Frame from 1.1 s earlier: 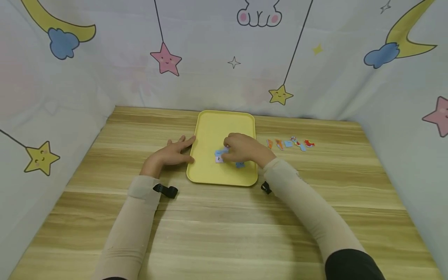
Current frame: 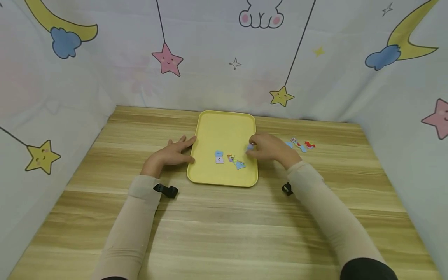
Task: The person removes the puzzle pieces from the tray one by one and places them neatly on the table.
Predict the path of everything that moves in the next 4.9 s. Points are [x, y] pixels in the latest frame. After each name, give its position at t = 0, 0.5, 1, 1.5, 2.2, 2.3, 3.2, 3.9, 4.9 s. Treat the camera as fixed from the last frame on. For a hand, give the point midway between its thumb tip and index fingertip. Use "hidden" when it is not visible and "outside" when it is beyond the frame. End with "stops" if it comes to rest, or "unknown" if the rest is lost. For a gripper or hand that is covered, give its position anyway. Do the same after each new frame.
plain blue and lilac puzzle piece: [250, 147] [263, 148] [267, 151] [271, 154] [273, 156] [273, 156] hidden hidden [273, 157]
right hand: [245, 148] [258, 151] [261, 153] [265, 156] [267, 158] [268, 157] [252, 149] [223, 152] [212, 156]

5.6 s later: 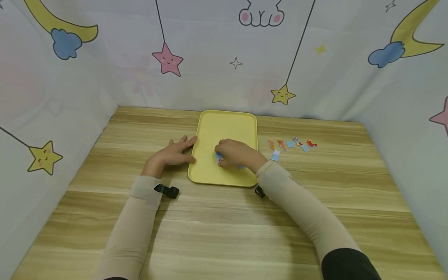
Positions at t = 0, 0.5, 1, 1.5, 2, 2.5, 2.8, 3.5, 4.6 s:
blue and lilac puzzle piece with dark mark: [219, 157] [220, 157] [222, 156] [227, 156] [232, 154] [238, 152] [243, 150] [254, 150] [274, 150]
right hand: [215, 160] [216, 161] [220, 160] [224, 159] [226, 156] [232, 153] [237, 152] [248, 150] [267, 152]

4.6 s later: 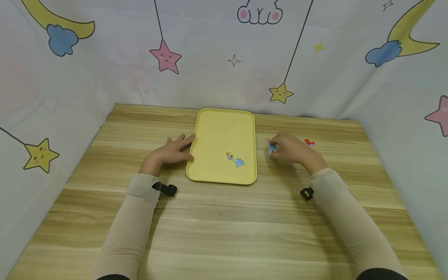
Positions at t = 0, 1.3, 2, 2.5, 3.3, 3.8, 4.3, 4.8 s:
blue and lilac puzzle piece with dark mark: [272, 149] [283, 154] [284, 154] hidden hidden hidden [284, 156] [284, 156]
right hand: [265, 150] [276, 156] [276, 155] [265, 151] [245, 151] [234, 154] [229, 156] [226, 158]

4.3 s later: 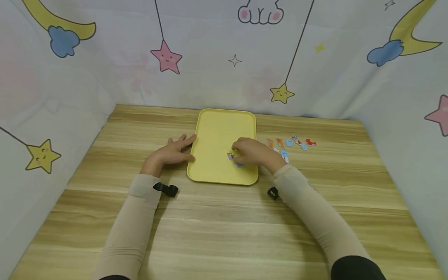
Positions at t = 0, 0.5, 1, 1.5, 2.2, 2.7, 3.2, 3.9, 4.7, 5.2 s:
blue, yellow and orange puzzle piece: [235, 159] [234, 159] [233, 158] [233, 158] [233, 157] [237, 156] [243, 153] [256, 149] [273, 147] [282, 147]
right hand: [230, 156] [227, 158] [226, 158] [227, 158] [227, 158] [232, 157] [239, 155] [250, 151] [265, 148] [274, 149]

